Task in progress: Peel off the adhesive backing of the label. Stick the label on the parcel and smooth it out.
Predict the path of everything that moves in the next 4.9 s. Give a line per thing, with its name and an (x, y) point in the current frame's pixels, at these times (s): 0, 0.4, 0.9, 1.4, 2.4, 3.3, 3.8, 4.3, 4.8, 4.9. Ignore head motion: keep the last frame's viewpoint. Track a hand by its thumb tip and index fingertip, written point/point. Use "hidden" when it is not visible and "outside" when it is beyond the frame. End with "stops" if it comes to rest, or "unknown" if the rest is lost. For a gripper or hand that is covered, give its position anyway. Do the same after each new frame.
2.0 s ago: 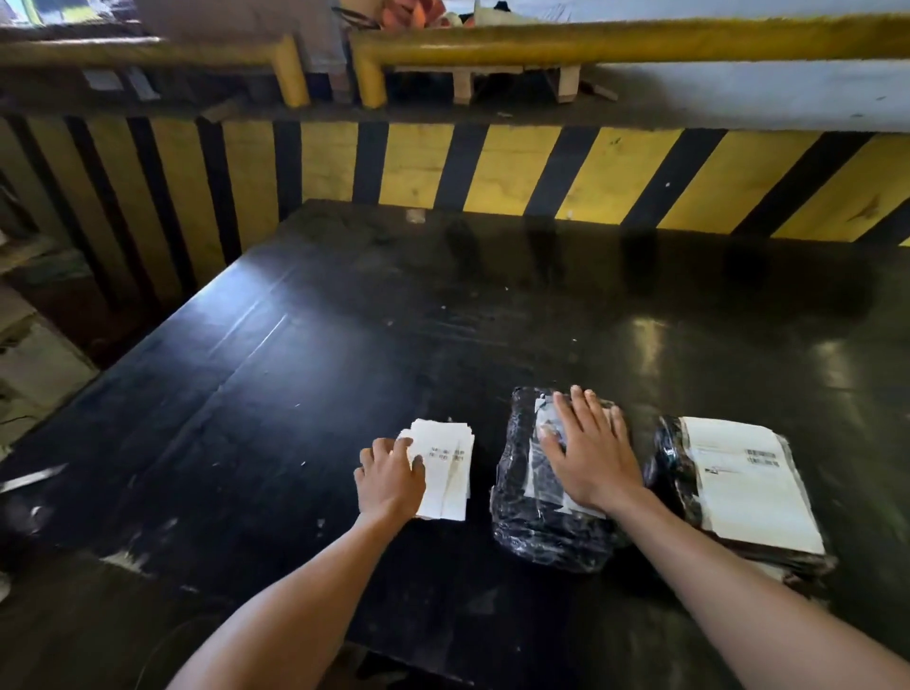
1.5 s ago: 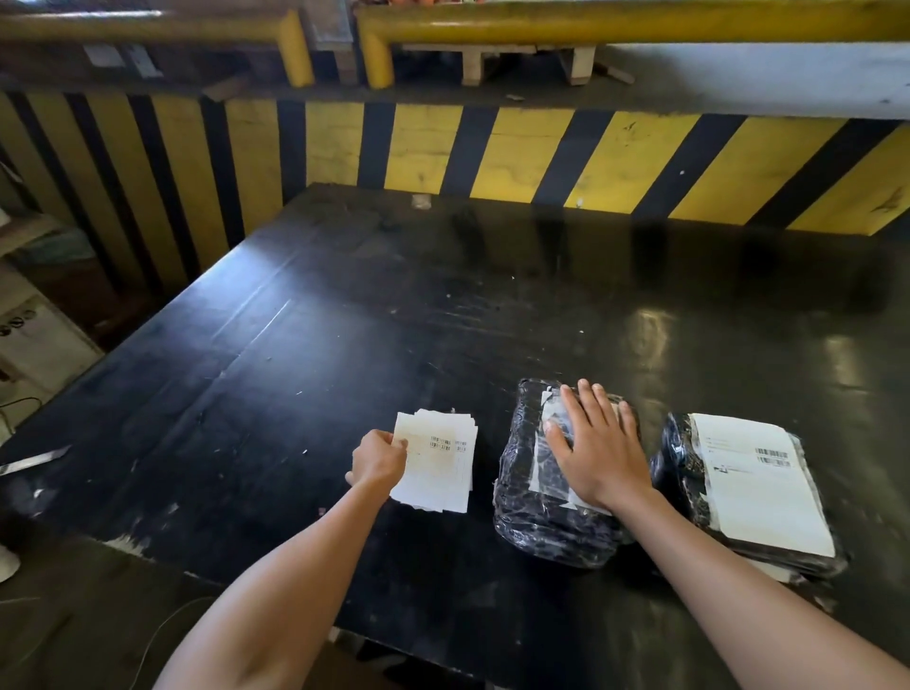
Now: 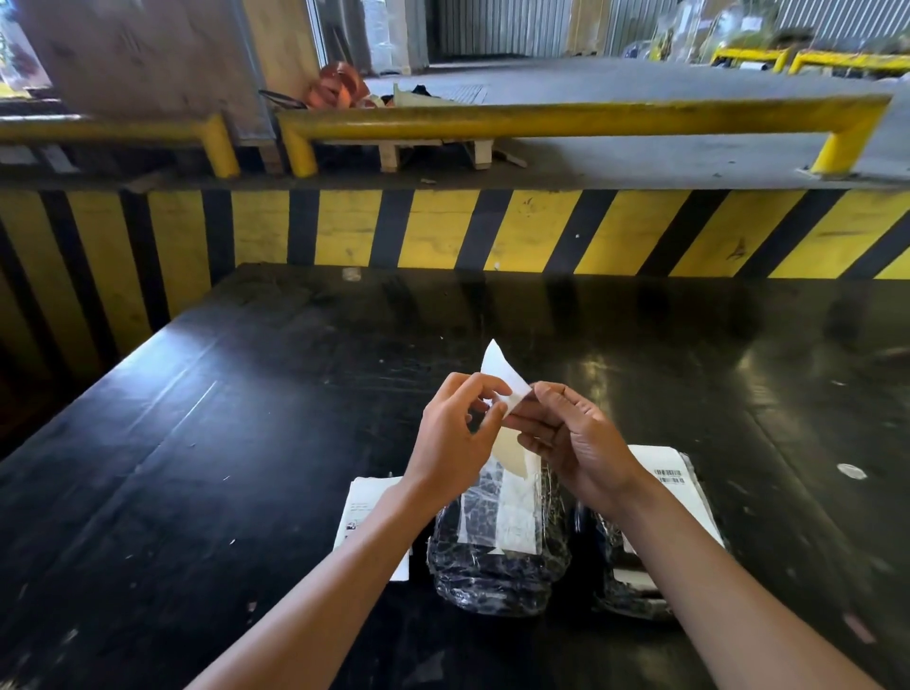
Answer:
white shipping label: (505, 398) (500, 387) (523, 437) (512, 430) (460, 396) (491, 398) (511, 437) (533, 426) (536, 404) (528, 396)
label backing paper: hidden hidden hidden hidden (557, 404) (573, 636) (588, 651) (605, 665) stops
left hand: (504, 402)/(507, 393) (502, 405)/(510, 396) (509, 400)/(507, 397) (505, 404)/(509, 410) (410, 406)/(419, 403) (449, 374)/(457, 376) (469, 401)/(478, 402) (499, 403)/(510, 407) (464, 413)/(464, 400) (483, 429)/(475, 406)
right hand: (537, 387)/(524, 394) (528, 391)/(519, 398) (520, 394)/(509, 403) (524, 396)/(506, 409) (618, 410)/(614, 413) (589, 617)/(585, 611) (615, 642)/(604, 604) (548, 471)/(567, 434) (573, 430)/(582, 398) (564, 429)/(575, 395)

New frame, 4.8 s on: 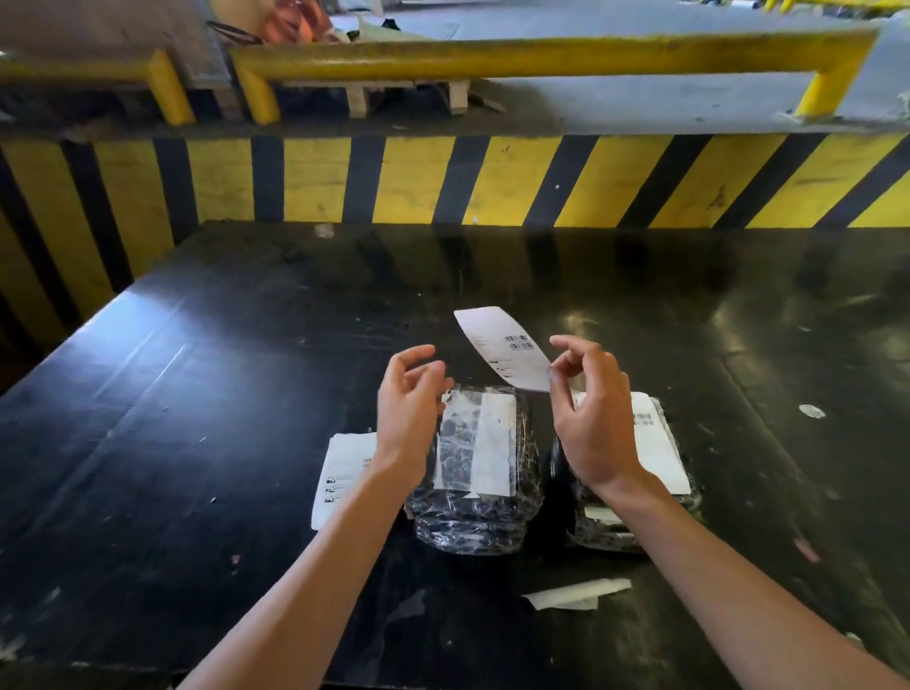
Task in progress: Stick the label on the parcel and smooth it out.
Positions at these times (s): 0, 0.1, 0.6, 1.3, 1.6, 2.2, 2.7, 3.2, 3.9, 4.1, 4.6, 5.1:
white shipping label: (505, 347) (497, 339) (493, 385) (478, 435) (478, 438) (477, 445) (478, 445) (478, 445) (481, 445) (480, 445) stops
left hand: (436, 361)/(436, 349) (455, 377)/(448, 355) (457, 387)/(438, 349) (444, 422)/(448, 399) (446, 428)/(448, 407) (452, 436)/(447, 409) (450, 447)/(443, 419) (462, 425)/(459, 391) (462, 428)/(456, 394) (463, 429)/(458, 393) (466, 475)/(468, 430) (440, 456)/(458, 432)
right hand: (544, 375)/(553, 343) (536, 374)/(546, 340) (525, 387)/(545, 339) (511, 442)/(514, 385) (510, 448)/(511, 392) (501, 461)/(499, 408) (510, 464)/(509, 424) (486, 423)/(491, 388) (508, 530)/(495, 487) (512, 466)/(502, 432) (494, 436)/(495, 402) (491, 430)/(487, 392)

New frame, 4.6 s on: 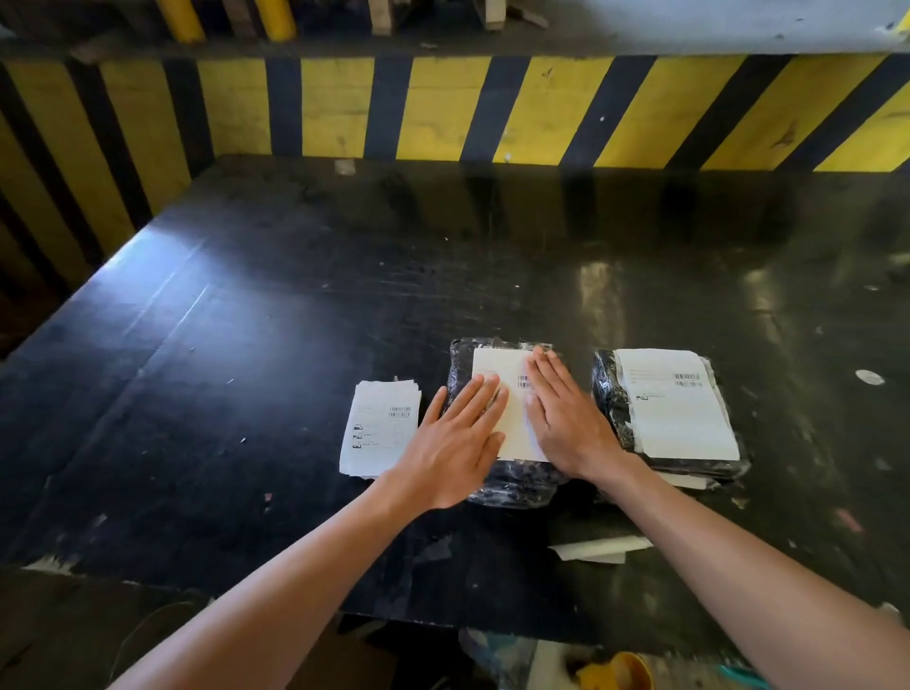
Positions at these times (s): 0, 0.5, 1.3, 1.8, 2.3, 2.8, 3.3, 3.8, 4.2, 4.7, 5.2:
white shipping label: (510, 403) (508, 403) (512, 402) (514, 404) (507, 402) (506, 402) (510, 403) (507, 404) (506, 403) (510, 400) (506, 377)
black plastic-wrapped parcel: (508, 408) (508, 408) (508, 408) (508, 408) (508, 408) (508, 408) (508, 408) (508, 408) (508, 408) (506, 406) (504, 387)
left hand: (498, 430)/(501, 384) (473, 410)/(493, 387) (486, 392)/(488, 355) (486, 389)/(486, 355) (491, 377)/(499, 342) (482, 396)/(491, 361) (481, 440)/(492, 401) (477, 480)/(489, 432) (452, 456)/(468, 429) (497, 406)/(490, 362) (487, 375)/(477, 346)
right hand: (528, 392)/(530, 356) (526, 385)/(522, 345) (517, 447)/(515, 400) (522, 492)/(517, 436) (530, 419)/(525, 378) (528, 422)/(525, 380) (530, 426)/(526, 381) (530, 427)/(527, 382) (528, 427)/(522, 384) (523, 406)/(539, 365) (518, 372)/(534, 345)

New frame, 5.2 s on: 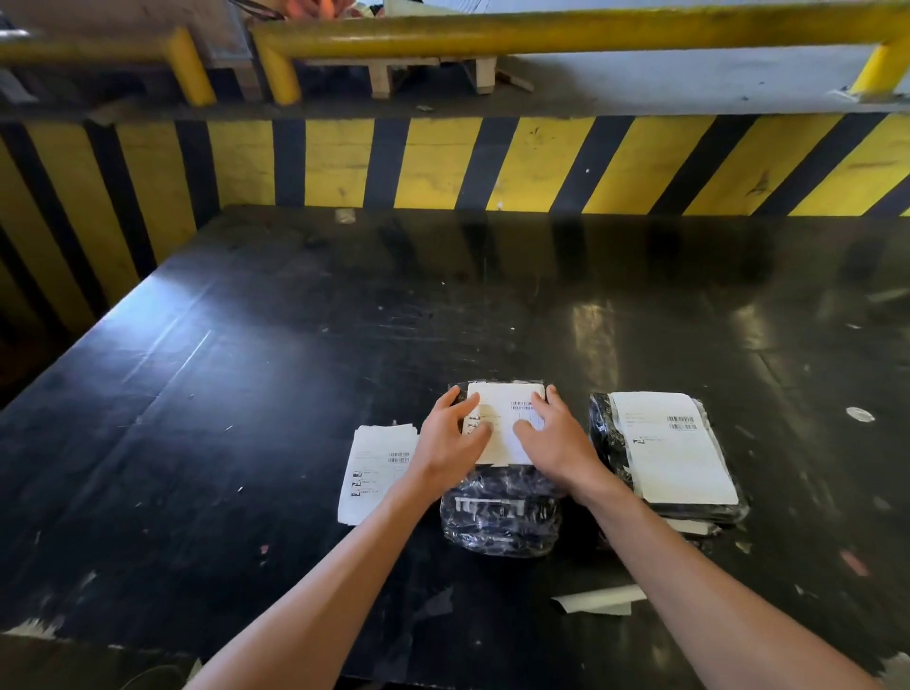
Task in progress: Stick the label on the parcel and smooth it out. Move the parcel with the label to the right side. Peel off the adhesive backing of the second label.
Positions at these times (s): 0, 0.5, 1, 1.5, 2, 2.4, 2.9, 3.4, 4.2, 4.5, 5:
white shipping label: (505, 423) (505, 416) (516, 350) (690, 372) (841, 474) (787, 496) (805, 503) stops
black plastic-wrapped parcel: (503, 432) (505, 429) (511, 360) (683, 380) (832, 476) (778, 500) (804, 511) stops
white shipping label: (378, 472) (378, 472) (378, 472) (378, 472) (378, 472) (378, 472) (378, 472) (378, 472) (381, 478) (368, 444) (477, 419)
left hand: (486, 421)/(476, 392) (466, 415)/(471, 387) (484, 344)/(468, 312) (671, 367)/(654, 325) (814, 467)/(798, 421) (770, 494)/(746, 457) (849, 450)/(848, 425) (490, 401)/(501, 378) (355, 479)/(339, 480) (351, 437)/(350, 439) (440, 415)/(440, 408)
right hand: (516, 418)/(532, 390) (538, 409)/(536, 388) (550, 347)/(552, 310) (738, 376)/(746, 333) (902, 480)/(888, 439) (834, 498)/(828, 462) (851, 445)/(840, 417) (576, 392)/(573, 365) (489, 475)/(494, 432) (488, 475)/(494, 432) (523, 403)/(515, 412)

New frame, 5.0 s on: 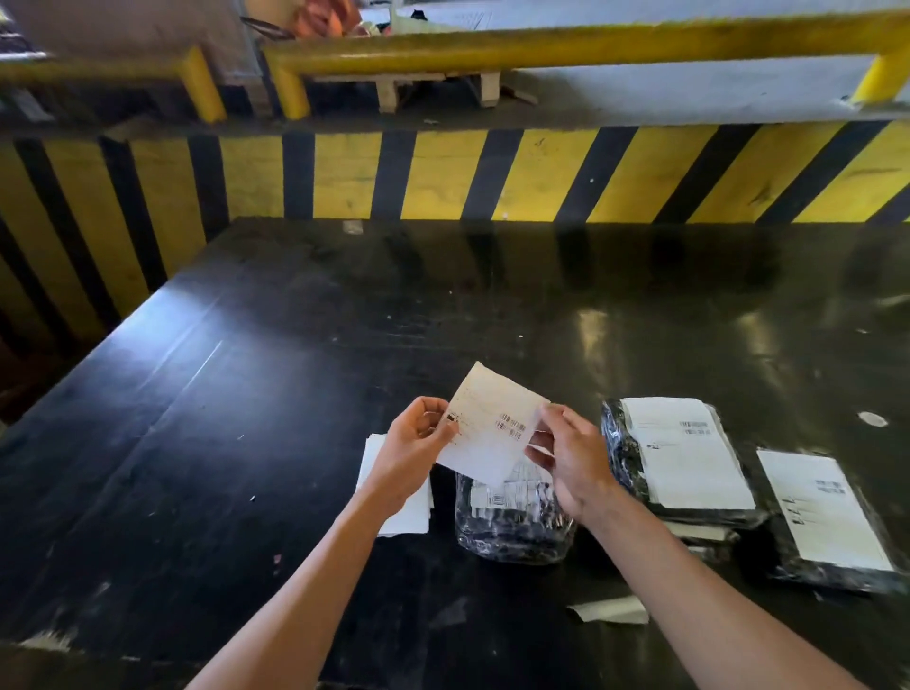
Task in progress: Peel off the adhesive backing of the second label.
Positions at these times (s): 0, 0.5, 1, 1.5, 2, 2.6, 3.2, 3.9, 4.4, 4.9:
white shipping label: (492, 424) (522, 411) (517, 404) (549, 445) (560, 445) (538, 422) (449, 406) (446, 391) (489, 436) (521, 416)
label backing paper: hidden hidden hidden hidden hidden (560, 450) (538, 425) (568, 592) (524, 607) (542, 627)
left hand: (455, 420)/(455, 414) (526, 413)/(527, 408) (522, 417)/(528, 413) (528, 414)/(527, 409) (530, 411)/(528, 409) (506, 417)/(522, 420) (411, 425)/(418, 417) (424, 373)/(430, 371) (462, 409)/(471, 412) (504, 411)/(512, 411)
right hand: (538, 408)/(531, 417) (548, 402)/(542, 403) (544, 405)/(527, 412) (539, 407)/(528, 412) (543, 404)/(531, 413) (559, 421)/(548, 427) (607, 436)/(601, 446) (574, 560)/(582, 561) (548, 611)/(532, 591) (532, 476)/(539, 440)

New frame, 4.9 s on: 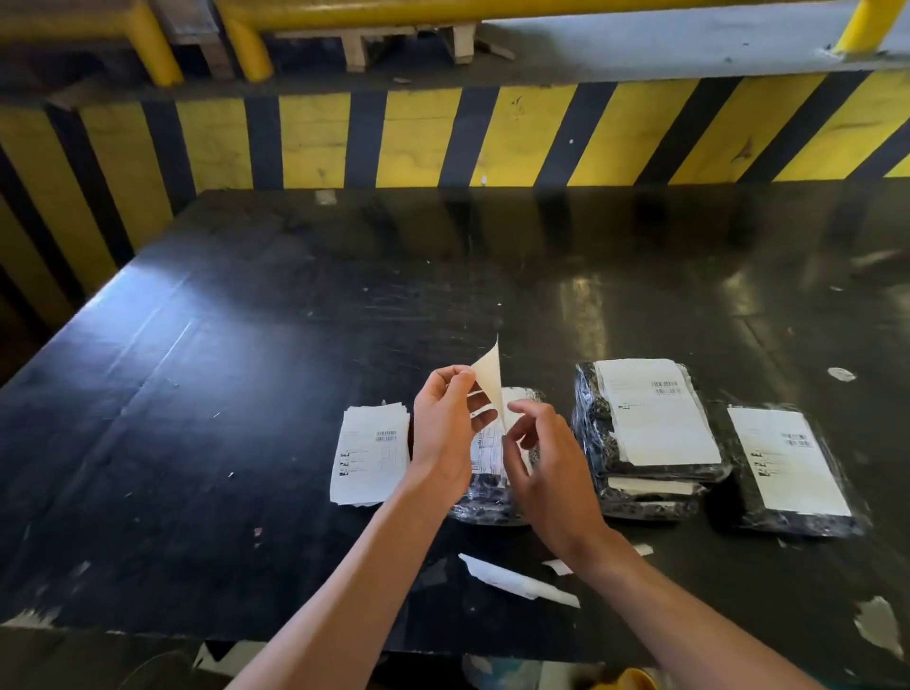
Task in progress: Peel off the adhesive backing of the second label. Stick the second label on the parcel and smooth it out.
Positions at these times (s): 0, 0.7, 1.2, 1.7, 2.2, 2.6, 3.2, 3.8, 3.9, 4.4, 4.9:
white shipping label: (491, 381) (492, 388) (492, 425) (490, 433) (489, 435) stops
left hand: (471, 377)/(478, 377) (469, 408)/(460, 383) (460, 414)/(460, 381) (464, 431)/(456, 403) (456, 449)/(456, 409) (450, 450)/(449, 413) (471, 426)/(471, 392) (472, 429)/(473, 395) (469, 422)/(469, 384) (459, 491)/(471, 447) (450, 485)/(467, 459)
right hand: (500, 440)/(506, 404) (528, 408)/(535, 371) (525, 432)/(525, 381) (521, 447)/(518, 399) (520, 459)/(523, 399) (529, 458)/(526, 403) (506, 454)/(505, 414) (527, 533)/(513, 487) (522, 504)/(511, 464) (505, 483)/(510, 432) (509, 465)/(507, 435)

